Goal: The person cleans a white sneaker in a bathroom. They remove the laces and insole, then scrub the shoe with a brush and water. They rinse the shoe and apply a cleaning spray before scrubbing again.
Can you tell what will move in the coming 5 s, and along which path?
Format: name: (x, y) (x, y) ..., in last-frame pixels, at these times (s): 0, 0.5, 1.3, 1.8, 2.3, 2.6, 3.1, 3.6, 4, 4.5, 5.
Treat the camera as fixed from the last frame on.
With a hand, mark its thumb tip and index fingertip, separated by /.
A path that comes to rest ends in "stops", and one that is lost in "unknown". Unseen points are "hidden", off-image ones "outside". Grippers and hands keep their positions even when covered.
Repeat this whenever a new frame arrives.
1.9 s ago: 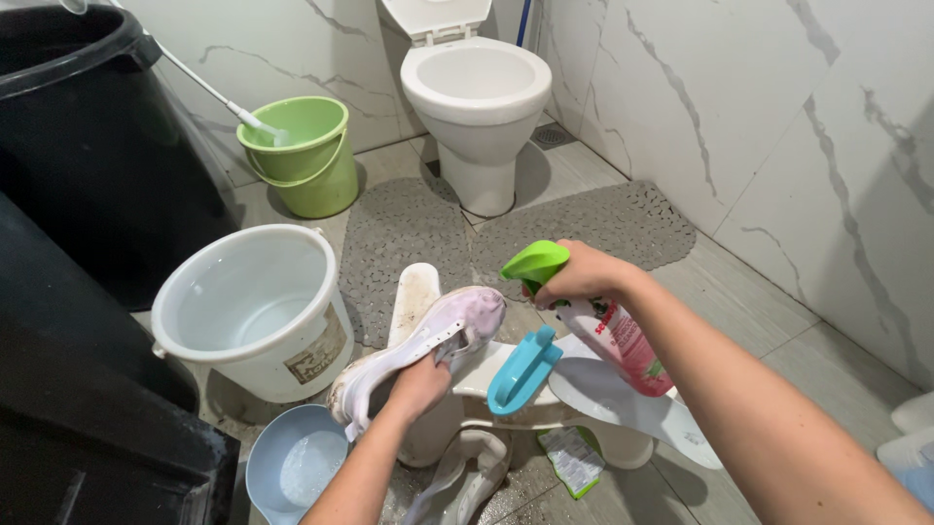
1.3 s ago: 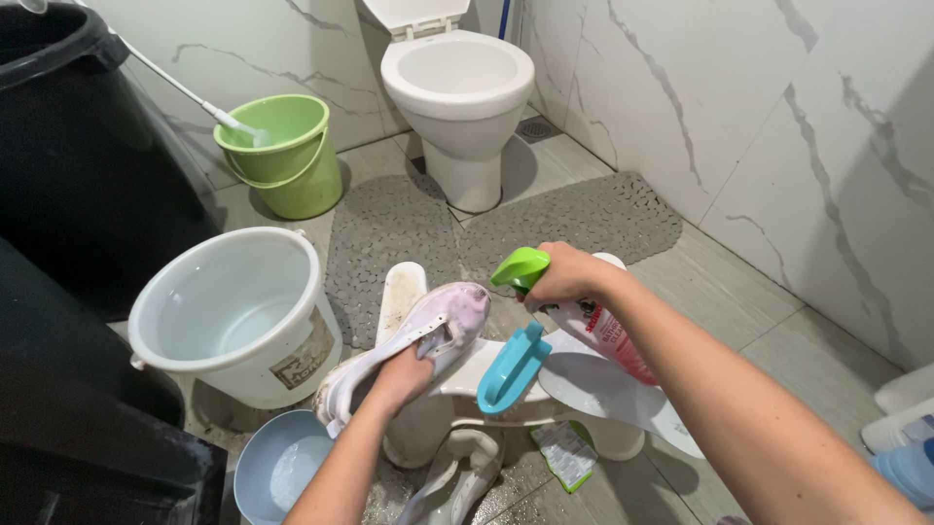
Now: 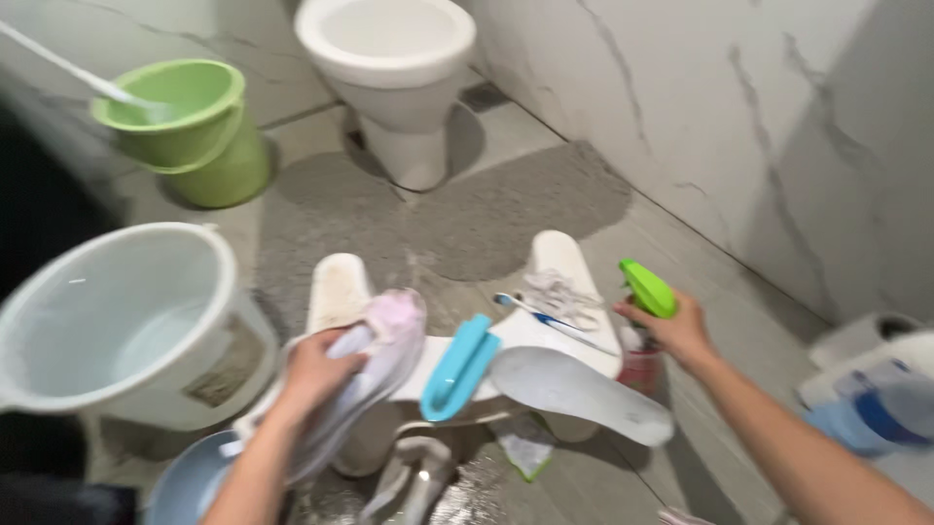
pink spray bottle with green trigger: (642, 338) (638, 347) (615, 337) stops
pale gray insole: (579, 392) (579, 392) (536, 420) (514, 397) (563, 228) (559, 259) (553, 266) stops
turquoise scrub brush: (460, 367) (460, 367) (460, 367) (460, 367) (460, 367) (460, 367) (448, 393) (405, 296) (405, 293) (405, 296) (398, 323)
left hand: (360, 358)/(354, 337) (354, 362)/(346, 340) (357, 357)/(346, 338) (359, 357)/(347, 336) (361, 355)/(347, 335) (361, 353)/(349, 337) (367, 364)/(351, 339) (367, 363)/(359, 330) stops
right hand: (619, 309)/(633, 300) (630, 330)/(667, 302) (529, 400)/(526, 382) (522, 393)/(523, 377) (617, 245)/(630, 232) (617, 271)/(644, 232) (458, 391)/(445, 367) (396, 309)/(401, 288) (385, 339)/(407, 318) (391, 335)/(408, 318) (393, 341)/(414, 324)

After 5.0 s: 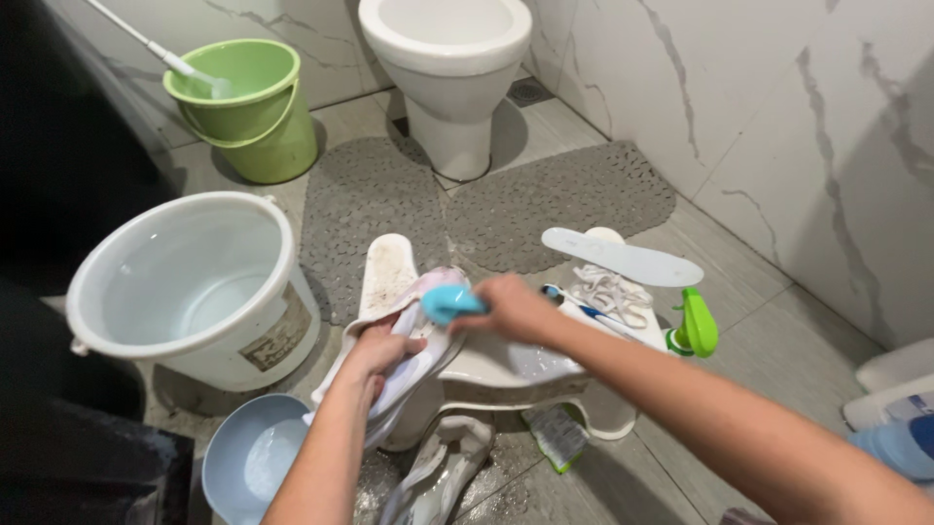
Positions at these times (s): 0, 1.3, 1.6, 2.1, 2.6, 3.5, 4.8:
white sneaker with pink-stained toe: (403, 362) (401, 358) (403, 357) (401, 351) (401, 348) (404, 355) (433, 362)
turquoise scrub brush: (458, 305) (461, 280) (447, 285) (469, 255) (475, 281) (476, 279) (557, 335)
left hand: (425, 344)/(418, 303) (425, 345)/(420, 306) (426, 345)/(421, 306) (424, 345)/(419, 309) (425, 344)/(418, 304) (428, 345)/(421, 306) (481, 370)/(474, 329)
right hand: (458, 321)/(477, 306) (450, 319)/(479, 304) (440, 318)/(466, 303) (462, 287)/(491, 280) (468, 304)/(493, 295) (456, 289)/(497, 288) (552, 362)/(564, 349)

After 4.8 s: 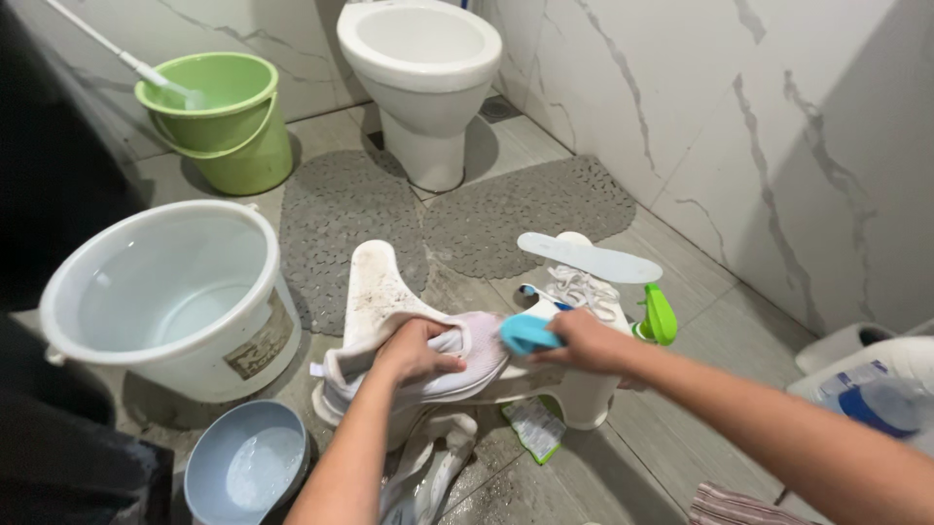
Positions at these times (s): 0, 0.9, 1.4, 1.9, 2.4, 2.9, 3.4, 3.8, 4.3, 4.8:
white sneaker with pink-stained toe: (416, 367) (419, 372) (420, 368) (419, 369) (426, 371) (414, 370) (402, 367) (378, 359) (358, 370) (358, 370)
turquoise scrub brush: (533, 337) (529, 339) (512, 319) (494, 323) (571, 363) (555, 348) stops
blue and white toothbrush: (555, 302) (555, 302) (555, 302) (555, 302) (555, 302) (577, 303) (573, 304) (572, 275) (374, 270) (338, 279)
left hand: (463, 373)/(455, 336) (462, 380)/(456, 360) (465, 373)/(458, 354) (468, 369)/(459, 360) (466, 368)/(455, 360) (460, 345)/(440, 353) (452, 341)/(419, 328) (406, 323)/(377, 313) (262, 327)/(261, 349) (263, 450)/(241, 468)
right hand: (529, 362)/(539, 350) (520, 366)/(542, 356) (522, 354)/(528, 350) (506, 361)/(522, 360) (555, 369)/(574, 352) (569, 324)/(569, 316) (575, 326)/(584, 321) (574, 295)/(581, 289) (385, 269)/(370, 288) (368, 294)/(364, 303)

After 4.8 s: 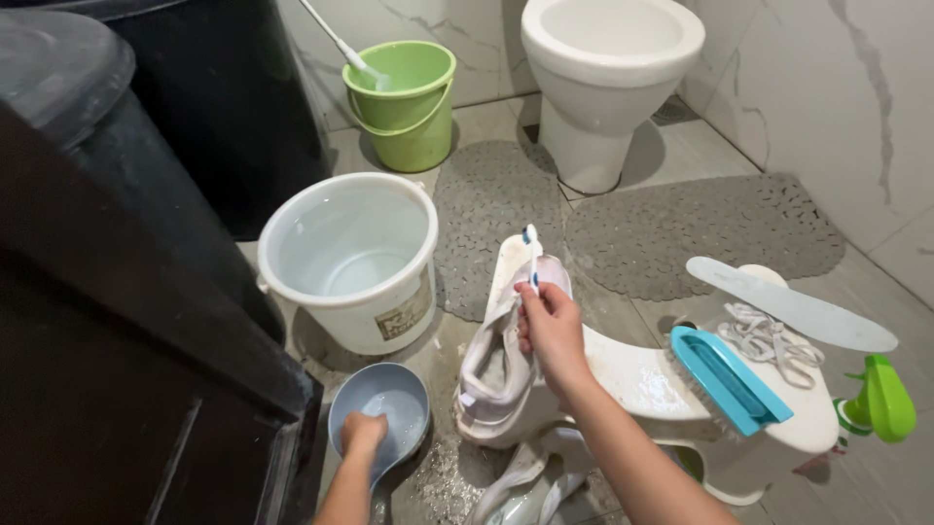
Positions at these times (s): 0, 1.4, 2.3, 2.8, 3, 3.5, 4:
white sneaker with pink-stained toe: (504, 350) (504, 350) (523, 351) (521, 360) (510, 360) (507, 326) (543, 310)
blue and white toothbrush: (534, 274) (787, 490) hidden hidden hidden hidden hidden
blue-gray water dipper: (379, 413) (513, 256) (810, 239) (753, 261) (725, 274) (725, 292) (807, 250)
left hand: (387, 406)/(367, 416) (422, 242)/(382, 219) (549, 253)/(556, 265) (539, 420)/(510, 301) (523, 399)/(490, 301) (549, 358)/(493, 285) (562, 298)/(543, 285)
right hand: (523, 286)/(516, 294) (505, 301)/(501, 330) (686, 327)/(705, 335) (671, 337)/(692, 340) (660, 358)/(680, 349) (659, 359)/(684, 361) (690, 326)/(717, 326)

